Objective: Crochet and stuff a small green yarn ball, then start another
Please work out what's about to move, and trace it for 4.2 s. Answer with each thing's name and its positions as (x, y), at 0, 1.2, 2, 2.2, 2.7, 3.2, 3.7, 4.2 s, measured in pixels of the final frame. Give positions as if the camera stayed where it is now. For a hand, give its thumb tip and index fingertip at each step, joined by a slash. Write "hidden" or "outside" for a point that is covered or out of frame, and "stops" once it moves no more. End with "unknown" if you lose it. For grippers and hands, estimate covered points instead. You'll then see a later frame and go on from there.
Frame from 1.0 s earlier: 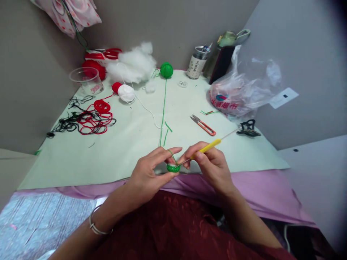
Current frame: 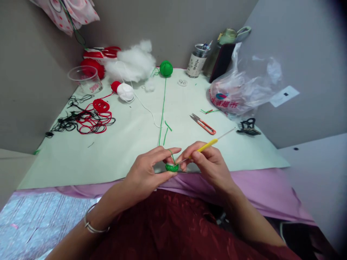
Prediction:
small green crocheted ball: (172, 168) (173, 159) (172, 165) (171, 160) (171, 163) (170, 162) (171, 163) (167, 159)
yellow-handled crochet hook: (207, 146) (192, 194) (213, 150) (191, 191) (208, 147) (201, 157) (191, 149) (187, 145)
left hand: (175, 170)/(181, 150) (175, 161)/(173, 143) (175, 168)/(176, 144) (177, 163)/(175, 142) (172, 163)/(178, 149) (177, 169)/(175, 141) (180, 169)/(172, 138) (171, 162)/(175, 137)
right hand: (191, 152)/(184, 158) (179, 169)/(169, 167) (197, 154)/(189, 156) (179, 166)/(169, 162) (197, 148)/(191, 151) (176, 159)/(173, 156) (177, 150)/(174, 150) (173, 151)/(171, 151)

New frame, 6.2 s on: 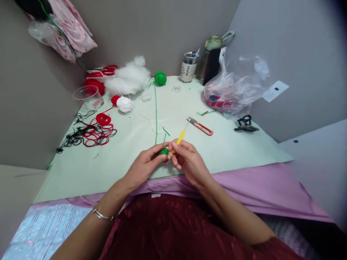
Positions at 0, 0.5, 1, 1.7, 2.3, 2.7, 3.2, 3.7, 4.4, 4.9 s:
small green crocheted ball: (164, 152) (161, 152) (163, 154) (161, 158) (172, 169) (169, 167) (185, 160) (195, 155) (175, 145) (163, 151)
yellow-handled crochet hook: (179, 139) (177, 141) (180, 141) (178, 147) (190, 150) (190, 163) (205, 153) (220, 146) (196, 156) (183, 163)
left hand: (169, 155)/(174, 145) (163, 154)/(170, 145) (165, 156)/(172, 147) (166, 161)/(173, 152) (173, 169)/(176, 147) (171, 163)/(172, 139) (133, 135)/(136, 133) (160, 114)/(163, 138) (170, 150)/(166, 128) (163, 154)/(156, 130)
right hand: (171, 141)/(170, 151) (166, 145)/(165, 154) (171, 143)/(170, 154) (168, 150)/(167, 159) (176, 156)/(170, 160) (174, 163)/(166, 160) (186, 157)/(182, 156) (196, 153)/(188, 149) (171, 145)/(171, 140) (167, 151)/(159, 144)

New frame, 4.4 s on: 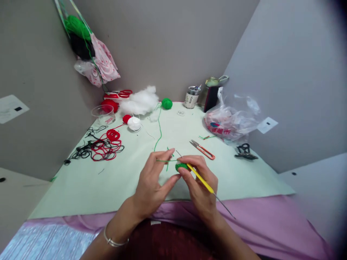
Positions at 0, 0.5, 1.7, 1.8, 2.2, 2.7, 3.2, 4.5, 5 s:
small green crocheted ball: (182, 168) (171, 173) (175, 182) (176, 182) (174, 182) (175, 180) (173, 185) (170, 185) (175, 185)
yellow-handled crochet hook: (201, 180) (190, 186) (208, 169) (209, 168) (214, 170) (195, 217) (213, 170) (209, 169) (206, 171)
left hand: (177, 172)/(175, 150) (170, 175)/(167, 152) (173, 187)/(177, 161) (173, 187)/(177, 161) (170, 187)/(179, 164) (178, 184)/(172, 159) (176, 193)/(178, 168) (168, 183)/(181, 174) (178, 192)/(181, 170)
right hand: (178, 167)/(179, 163) (175, 173)/(168, 165) (198, 171)/(189, 173) (199, 171)/(190, 174) (198, 174)/(187, 178) (180, 188)/(169, 186) (201, 170)/(192, 176) (200, 169)/(194, 175) (192, 172)/(185, 175)

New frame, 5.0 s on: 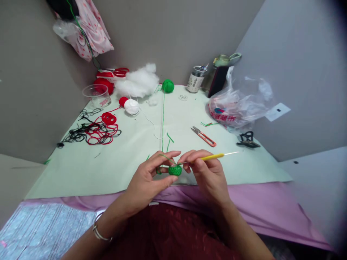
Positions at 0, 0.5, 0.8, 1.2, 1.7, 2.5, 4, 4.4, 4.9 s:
small green crocheted ball: (175, 170) (172, 171) (171, 170) (170, 171) (171, 168) (169, 174) (170, 174) (167, 175) (175, 174)
yellow-handled crochet hook: (211, 157) (210, 155) (209, 157) (205, 158) (201, 195) (208, 158) (207, 158) stops
left hand: (177, 177)/(182, 156) (176, 175)/(182, 157) (174, 174)/(180, 158) (173, 173)/(182, 162) (177, 170)/(176, 155) (171, 177)/(177, 160) (170, 171)/(181, 162) (167, 169)/(178, 165) (177, 179)/(178, 156)
right hand: (194, 159)/(187, 161) (194, 159)/(185, 165) (191, 160)/(182, 166) (188, 161)/(180, 167) (179, 176)/(169, 174) (197, 160)/(191, 165) (194, 158)/(187, 162) (196, 159)/(189, 164) (192, 159)/(185, 163)

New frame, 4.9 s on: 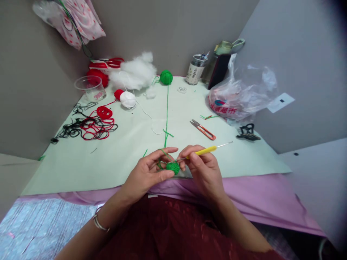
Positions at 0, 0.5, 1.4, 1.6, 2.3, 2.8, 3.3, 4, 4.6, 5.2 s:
yellow-handled crochet hook: (204, 152) (203, 160) (207, 183) (192, 203) (207, 152) (209, 158) (207, 156) (194, 200) (213, 155) (207, 158)
left hand: (176, 173)/(176, 149) (178, 171)/(164, 132) (177, 168)/(166, 138) (177, 168)/(167, 140) (173, 175)/(178, 153) (179, 177)/(178, 153) (177, 173)/(174, 148) (176, 165)/(173, 147) (171, 172)/(175, 159) (179, 176)/(178, 157)
right hand: (190, 152)/(183, 156) (183, 161)/(177, 160) (181, 172)/(171, 169) (177, 176)/(167, 176) (197, 155)/(191, 160) (192, 160)/(186, 161) (189, 159)/(184, 161) (179, 174)/(168, 174) (198, 158)/(192, 160) (188, 159)/(181, 160)

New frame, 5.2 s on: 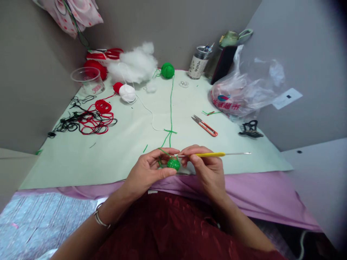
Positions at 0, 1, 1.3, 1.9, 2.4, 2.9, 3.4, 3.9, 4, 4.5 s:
yellow-handled crochet hook: (209, 155) (224, 159) (218, 158) (218, 158) (217, 159) (213, 164) (211, 162) (211, 155) (212, 154) (214, 159)
left hand: (180, 172)/(179, 153) (171, 158)/(175, 153) (172, 160)/(175, 153) (172, 160)/(175, 154) (175, 162)/(176, 154) (181, 172)/(177, 141) (180, 171)/(174, 136) (181, 171)/(170, 132) (181, 171)/(171, 133) (178, 172)/(176, 138)
right hand: (190, 155)/(183, 156) (200, 154)/(194, 154) (195, 156)/(188, 156) (195, 156)/(188, 156) (194, 157)/(188, 156) (188, 162)/(182, 163) (189, 161)/(182, 161) (193, 158)/(186, 160) (194, 157)/(187, 161) (193, 164)/(183, 169)

